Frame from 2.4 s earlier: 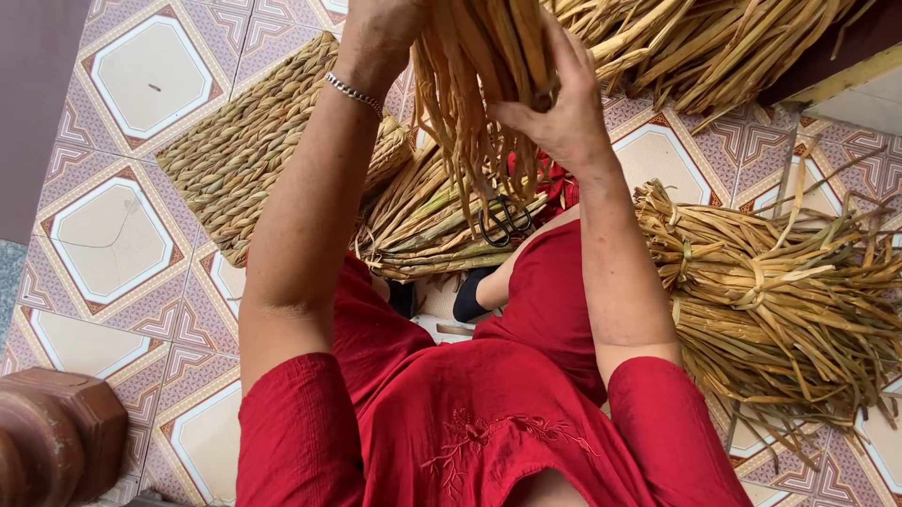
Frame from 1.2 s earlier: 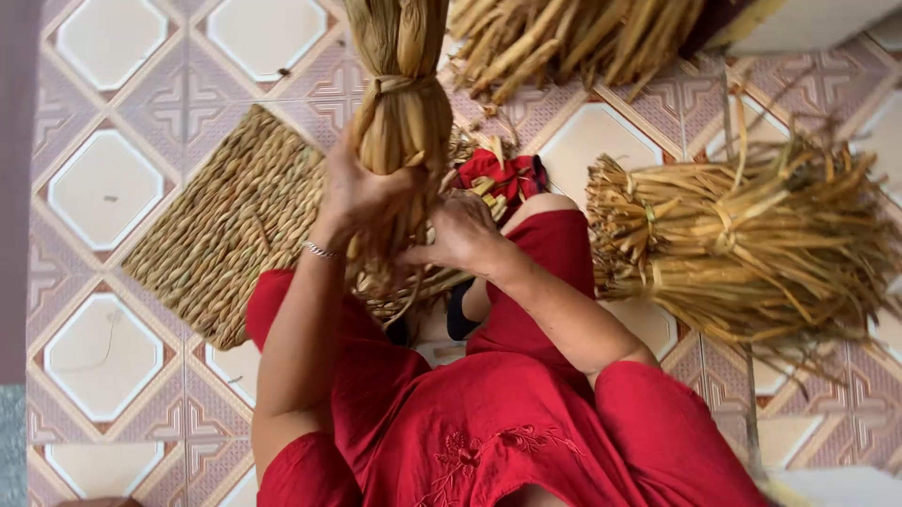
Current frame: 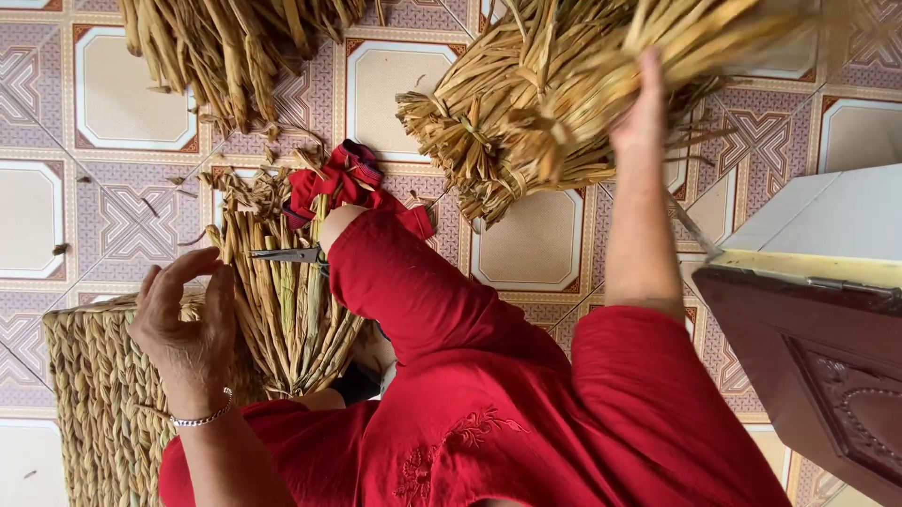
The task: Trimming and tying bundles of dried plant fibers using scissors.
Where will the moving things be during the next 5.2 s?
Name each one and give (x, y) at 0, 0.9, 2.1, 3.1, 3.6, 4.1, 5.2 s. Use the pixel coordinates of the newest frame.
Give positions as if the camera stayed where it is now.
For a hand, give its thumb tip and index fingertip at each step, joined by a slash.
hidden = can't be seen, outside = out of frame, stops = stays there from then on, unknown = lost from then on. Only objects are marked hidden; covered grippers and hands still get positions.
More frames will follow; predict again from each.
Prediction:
tied bundle of dried fibers: (631, 73) (580, 137) (609, 143) stops
large black scissors: (307, 255) (307, 255) (307, 255) (342, 263) (302, 213) (281, 273) (303, 319)
handful of dried fiber stalks: hidden hidden hidden (351, 269) (341, 256) (324, 289) (299, 308)
left hand: (223, 271)/(212, 261) (182, 292)/(176, 281) (305, 306)/(313, 303) (365, 297)/(360, 289) (350, 313)/(347, 303) (339, 300)/(327, 286) (280, 303)/(280, 295)
right hand: (646, 52)/(645, 61) (546, 131)/(578, 144) (545, 157)/(578, 127) (380, 264)/(369, 237) (333, 205)/(345, 200) (325, 284)/(318, 245) (347, 312)/(334, 269)

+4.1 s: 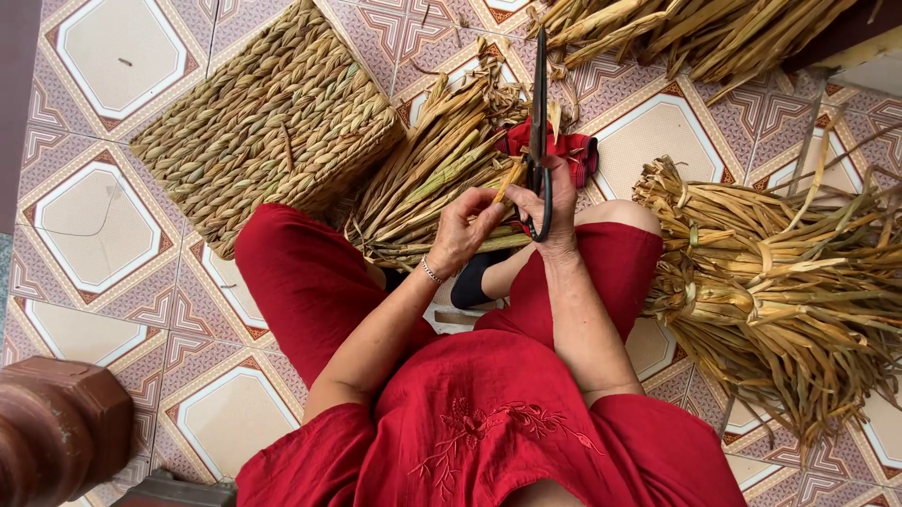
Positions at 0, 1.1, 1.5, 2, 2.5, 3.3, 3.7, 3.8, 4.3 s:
large black scissors: (538, 152) (510, 198) (484, 208) (485, 211) (559, 168) (549, 147) (502, 173) (502, 174) (500, 185)
handful of dried fiber stalks: (500, 190) (464, 183) (463, 184) (464, 191) (412, 181) (482, 139) (464, 158) (464, 160) (465, 170)
left hand: (500, 208)/(499, 191) (459, 166)/(461, 161) (454, 163)/(458, 158) (458, 164)/(465, 166) (418, 148)/(419, 155) (486, 147)/(483, 146) (481, 145)/(481, 149) (481, 149)/(482, 151) (483, 157)/(483, 162)
right hand: (511, 188)/(534, 157) (507, 223)/(518, 184) (473, 241)/(498, 194) (477, 237)/(496, 205) (553, 187)/(545, 176) (547, 177)/(528, 181) (510, 198)/(498, 191) (506, 202)/(498, 190) (495, 207)/(498, 206)

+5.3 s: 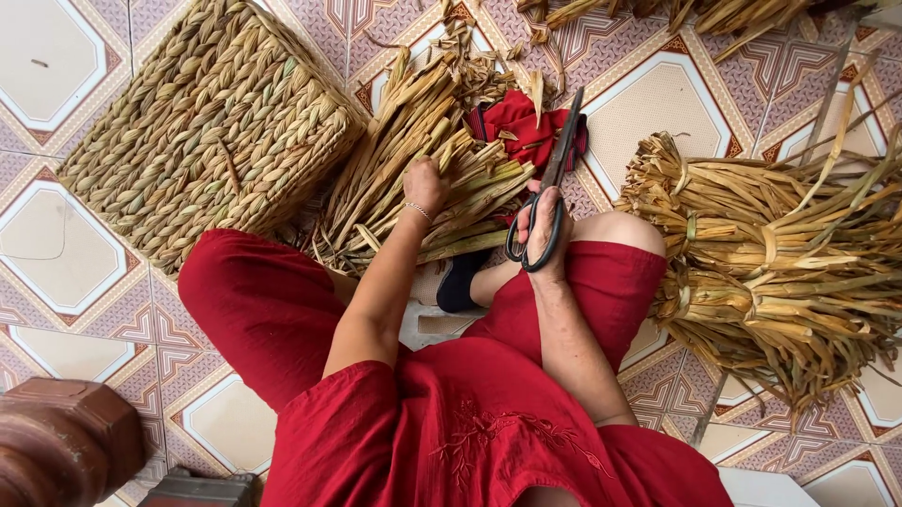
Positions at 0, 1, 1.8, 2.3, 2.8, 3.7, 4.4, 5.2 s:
large black scissors: (552, 179) (496, 196) (549, 180) (492, 200) (477, 217) (544, 178) (512, 167) (452, 198)
handful of dried fiber stalks: (440, 166) (428, 180) (454, 164) (432, 186) (425, 185) (391, 168) (426, 205) (374, 248)
left hand: (441, 180)/(438, 174) (453, 170)/(451, 169) (466, 177)/(460, 177) (454, 191)/(456, 187) (449, 178)/(451, 178) (403, 148)/(402, 148) (451, 206)/(454, 198) (399, 242)/(398, 238)
right hand: (555, 191)/(528, 185) (492, 211)/(483, 212) (552, 189)/(529, 181) (490, 215)/(481, 204) (467, 237)/(481, 209) (534, 192)/(517, 191) (469, 205)/(489, 166) (418, 240)/(429, 202)

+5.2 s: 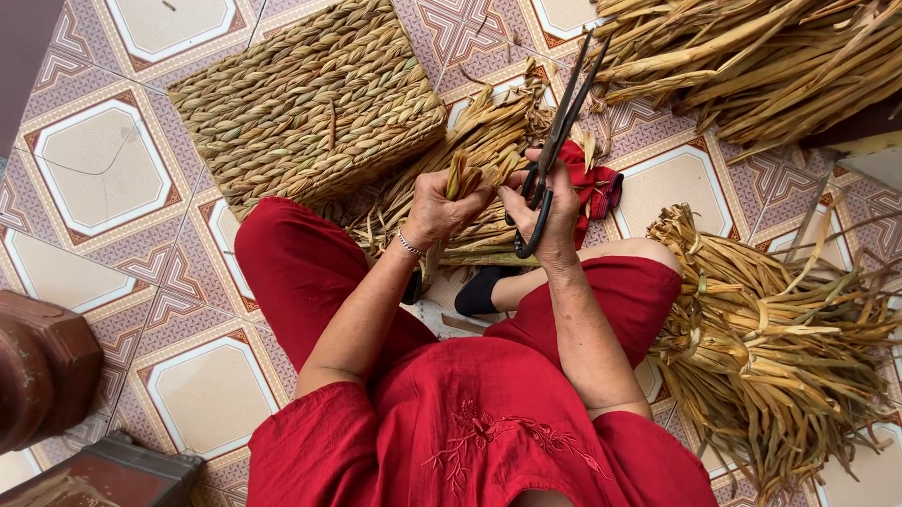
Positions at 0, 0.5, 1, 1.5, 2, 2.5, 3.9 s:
large black scissors: (548, 158) (517, 164) (550, 162) (555, 164) (548, 163) (612, 170) (598, 177)
handful of dried fiber stalks: (462, 186) (473, 192) (464, 182) (476, 186) (436, 168) (420, 168) (451, 131)
left hand: (486, 187)/(484, 185) (492, 199)/(487, 188) (486, 189)/(485, 192) (497, 193)/(494, 194) (455, 163)/(456, 170) (421, 145)/(423, 149) (468, 154)/(467, 151)
right hand: (503, 190)/(528, 156) (501, 195)/(517, 159) (512, 196)/(522, 167) (511, 198)/(527, 168) (511, 201)/(523, 168) (563, 191)/(582, 163) (571, 185)/(577, 178)

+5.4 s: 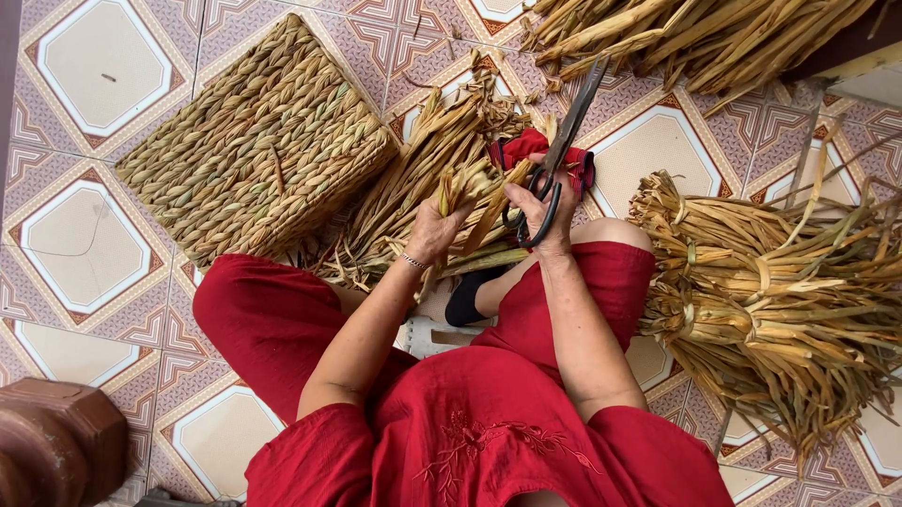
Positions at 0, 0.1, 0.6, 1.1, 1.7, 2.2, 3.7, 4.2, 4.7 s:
large black scissors: (552, 159) (542, 162) (490, 216) (482, 224) (550, 184) (541, 182) (530, 189) (572, 174) (514, 188)
handful of dried fiber stalks: (457, 197) (467, 188) (432, 188) (435, 184) (426, 158) (463, 152) (432, 162) (461, 158) (458, 147)
left hand: (477, 210)/(479, 201) (484, 198)/(485, 187) (452, 182)/(453, 178) (456, 184)/(458, 180) (442, 163)/(433, 157) (469, 176)/(463, 168) (452, 164)/(449, 162) (473, 175)/(465, 162) (480, 157)/(475, 145)
right hand: (511, 186)/(533, 158) (498, 195)/(520, 166) (490, 229)/(490, 206) (479, 240)/(476, 225) (557, 190)/(526, 196) (549, 185)/(519, 193) (528, 196)/(511, 200) (582, 180)/(545, 181) (516, 190)/(507, 195)

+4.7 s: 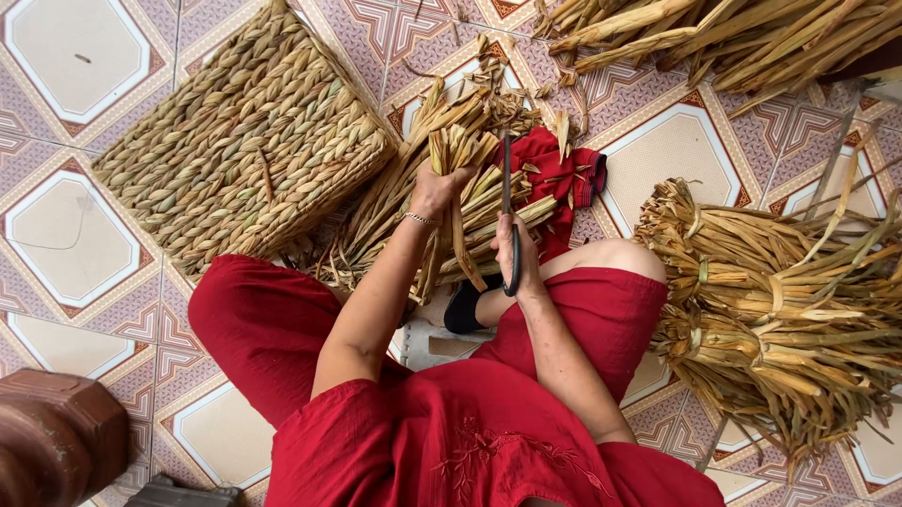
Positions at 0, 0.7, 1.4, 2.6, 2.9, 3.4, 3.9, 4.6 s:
large black scissors: (507, 211) (486, 237) (521, 208) (577, 181) (596, 197) (532, 204) (471, 251) (502, 224)
handful of dried fiber stalks: (450, 161) (444, 185) (402, 165) (438, 224) (448, 238) (448, 233) (407, 207) (382, 192)
left hand: (473, 172)/(468, 157) (469, 191)/(466, 185) (427, 163)/(422, 157) (463, 239)/(462, 219) (473, 249)/(461, 208) (475, 238)/(473, 215) (437, 211)/(435, 198) (416, 190)/(415, 174)
right hand: (509, 217)/(500, 215) (477, 245)/(482, 224) (520, 216)/(496, 220) (528, 201)/(557, 171) (551, 210)/(586, 186) (486, 239)/(515, 200) (469, 282)/(473, 232) (491, 245)/(481, 234)

